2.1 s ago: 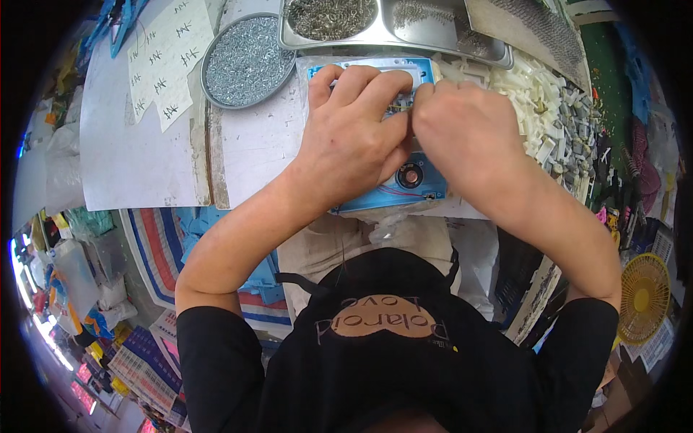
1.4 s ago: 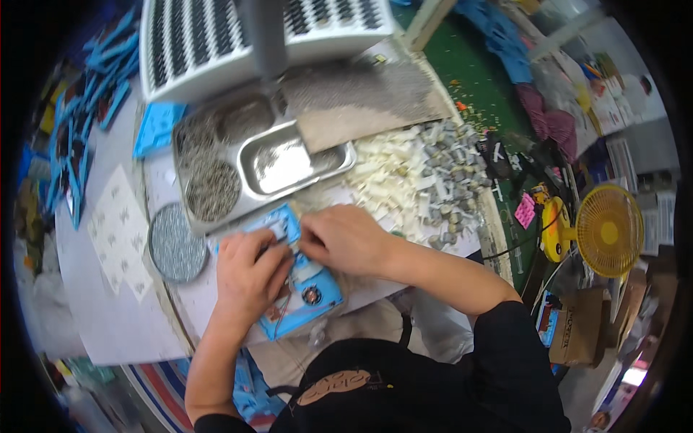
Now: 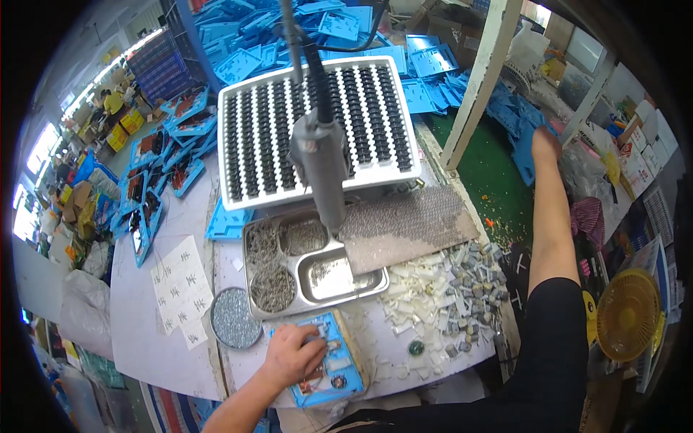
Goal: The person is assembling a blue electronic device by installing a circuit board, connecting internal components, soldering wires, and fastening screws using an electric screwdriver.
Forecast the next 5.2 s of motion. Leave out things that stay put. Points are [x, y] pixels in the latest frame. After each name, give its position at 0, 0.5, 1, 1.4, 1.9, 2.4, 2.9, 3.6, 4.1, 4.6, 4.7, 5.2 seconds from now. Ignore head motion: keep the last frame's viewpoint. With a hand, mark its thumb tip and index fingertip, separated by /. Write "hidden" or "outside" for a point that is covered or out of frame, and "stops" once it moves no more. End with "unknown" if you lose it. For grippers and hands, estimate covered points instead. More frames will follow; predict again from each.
blue device housing with circuit board: [317, 359] [305, 376] [305, 376] [305, 376] [305, 376] [305, 376] [307, 367] [314, 362] stops
blue plastic back cover: [527, 155] [527, 182] [254, 323] [321, 349] [322, 355] [316, 358] [317, 357] [320, 356] [315, 359] stops
left hand: [322, 352]/[322, 346] [328, 331]/[326, 322] [250, 332]/[269, 313] [306, 367]/[271, 331] [314, 378]/[287, 346] [309, 381]/[283, 351] [309, 384]/[282, 357] [306, 399]/[289, 362] [239, 322]/[235, 319] [280, 342]/[275, 348] [286, 342]/[278, 348] [312, 395]/[311, 397]
right hand: [542, 135]/[542, 136] [575, 185]/[572, 169] [322, 344]/[304, 329] [364, 368]/[367, 335] [366, 370]/[367, 339] [363, 374]/[353, 338] [363, 373]/[342, 342] [368, 380]/[350, 342] [256, 313]/[247, 306] [263, 306]/[264, 297] [293, 310]/[295, 301] [319, 396]/[316, 387]

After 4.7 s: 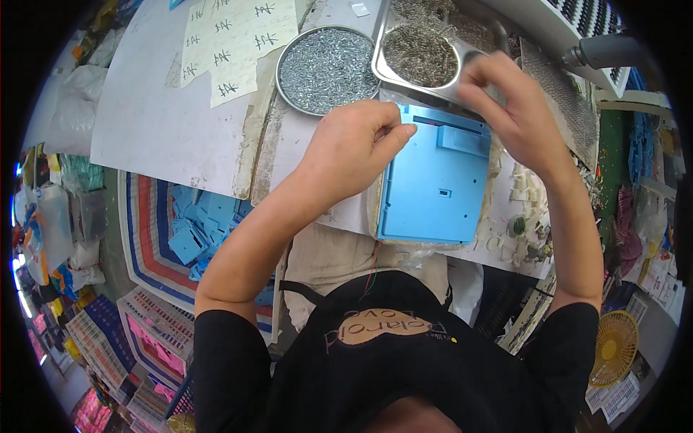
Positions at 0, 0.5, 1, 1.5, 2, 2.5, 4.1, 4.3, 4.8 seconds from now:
grey electric screwdriver: [609, 51] [609, 51] [609, 51] hidden hidden hidden [591, 95] [606, 174] [606, 210]
left hand: [407, 133]/[383, 137] [429, 233]/[420, 234] [434, 215]/[433, 211] [463, 181]/[465, 178] [435, 147]/[444, 134] [308, 80]/[298, 81] [412, 205]/[411, 201] [420, 197]/[423, 190] [456, 184]/[462, 180]
right hand: [460, 97]/[467, 88] [444, 239]/[461, 226] [496, 164]/[501, 157] [473, 121]/[478, 118] [495, 116]/[498, 107] [337, 66]/[343, 64] [612, 83]/[604, 48] [588, 167]/[582, 89] [603, 215]/[608, 160]

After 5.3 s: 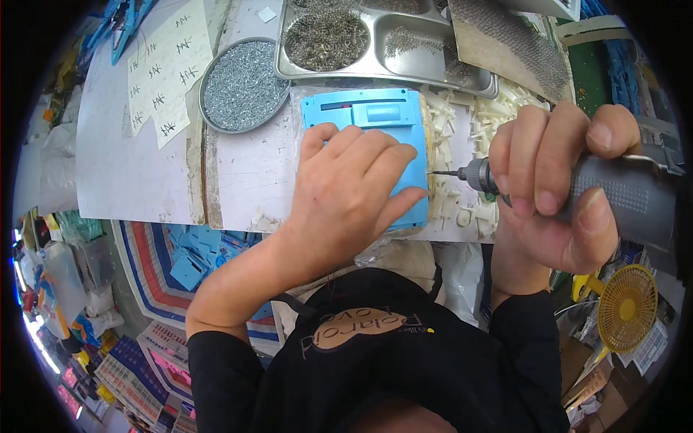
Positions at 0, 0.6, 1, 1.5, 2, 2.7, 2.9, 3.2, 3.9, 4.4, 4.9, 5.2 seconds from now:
grey electric screwdriver: [590, 189] [590, 232] [558, 252] [572, 216] [559, 289] [529, 289] [526, 279] [530, 206] [506, 34] [436, 181] [331, 10] [331, 6]
left hand: [408, 182]/[409, 162] [383, 191]/[390, 186] [376, 203]/[377, 192] [237, 69]/[230, 75] [230, 70]/[228, 67] [374, 197]/[369, 189] [372, 201]/[366, 196] [372, 203]/[367, 196] [375, 203]/[374, 191] [351, 193]/[348, 182] [346, 195]/[321, 200] [355, 197]/[331, 207]
right hand: [592, 240]/[604, 139] [580, 299]/[606, 204] [503, 282]/[519, 177] [540, 249]/[543, 156] [482, 286]/[510, 245] [429, 255]/[453, 242] [423, 250]/[453, 235] [428, 197]/[456, 176] [457, 55]/[435, 16] [401, 266]/[399, 156] [281, 48]/[284, 13] [268, 59]/[288, 44]

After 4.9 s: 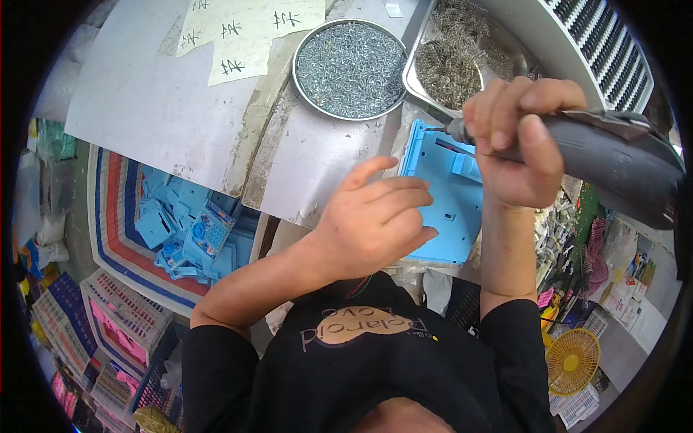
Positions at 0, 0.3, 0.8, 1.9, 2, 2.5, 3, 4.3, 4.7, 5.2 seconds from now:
blue device housing with circuit board: [442, 195] [442, 195] [442, 195] [442, 195] [442, 195] [442, 195] [442, 195] [442, 195] [446, 206] [184, 211]
blue plastic back cover: [445, 192] [445, 192] [445, 192] [445, 192] [445, 192] [445, 192] [445, 192] [445, 192] [447, 204] [183, 208]
grey electric screwdriver: [579, 154] [570, 138] [565, 174] [530, 316] [525, 316] [553, 340] [538, 367] [594, 275] [617, 338] [640, 224]
left hand: [422, 223]/[406, 222] [422, 225]/[405, 229] [423, 221]/[408, 225] [345, 75]/[336, 64] [349, 68]/[338, 57] [390, 230]/[386, 224] [386, 254]/[408, 229] [431, 230]/[456, 210] [457, 172]/[478, 147] [154, 227]/[145, 243]
right hand: [526, 127]/[532, 94] [492, 109]/[501, 105] [475, 139]/[491, 139] [454, 281]/[472, 243] [435, 278]/[459, 247] [496, 325]/[524, 283] [480, 341]/[502, 303] [556, 247]/[569, 222] [590, 293]/[606, 261] [609, 189]/[615, 168]

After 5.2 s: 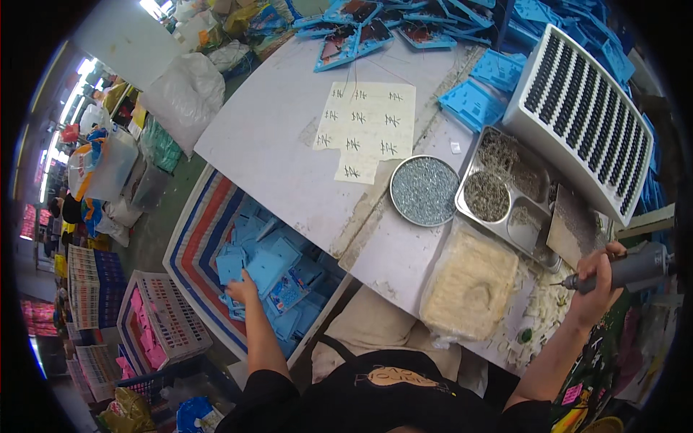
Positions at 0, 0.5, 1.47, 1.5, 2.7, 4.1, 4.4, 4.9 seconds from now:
grey electric screwdriver: [626, 271] [644, 270] [617, 177] stops
blue device housing with circuit board: [352, 45] [365, 42] [506, 291] [501, 290] [477, 284] [466, 289] stops
small round black speaker: hidden hidden hidden hidden hidden hidden [618, 184] [482, 318]
left hand: [239, 265]/[225, 273] [322, 73]/[319, 62] [422, 321]/[445, 316] [423, 324]/[444, 318] [408, 318]/[405, 316] [407, 324]/[417, 318] [406, 318]/[418, 312] [414, 320]/[423, 312]
right hand: [603, 258]/[610, 240] [587, 298]/[621, 282] [483, 299]/[500, 276] [482, 302]/[504, 278] [435, 329]/[445, 310] [598, 187]/[602, 182] [613, 181]/[615, 179] [488, 323]/[492, 315]

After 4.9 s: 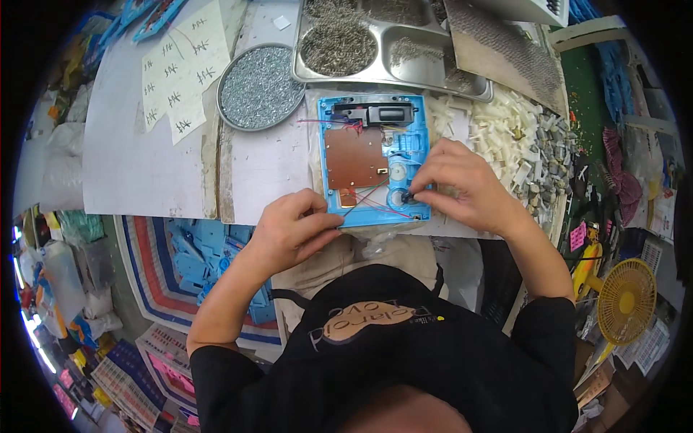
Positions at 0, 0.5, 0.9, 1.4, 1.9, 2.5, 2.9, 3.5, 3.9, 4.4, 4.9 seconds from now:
white plastic slider piece: hidden hidden [485, 159] [507, 162] [511, 192] [431, 230] [461, 231] [470, 228] [437, 180] [414, 171] [411, 171]
small metal spring: hidden hidden hidden hidden hidden [407, 231] [431, 235] [442, 227] [413, 177] [394, 171] [393, 171]
left hand: [335, 234]/[337, 221] [335, 235]/[338, 221] [330, 237]/[334, 221] [357, 141]/[365, 125] [431, 53]/[435, 46] [393, 235]/[404, 228] [410, 163]/[402, 158] [408, 166]/[408, 157] [387, 158]/[388, 151] [384, 157]/[385, 152] [383, 156]/[383, 152]
right hand: [426, 196]/[422, 185] [407, 209]/[404, 193] [471, 172]/[478, 158] [512, 169]/[513, 161] [514, 196]/[523, 185] [440, 250]/[432, 225] [463, 251]/[460, 223] [473, 243]/[473, 215] [452, 192]/[453, 173] [427, 184]/[425, 163] [423, 182]/[419, 162]

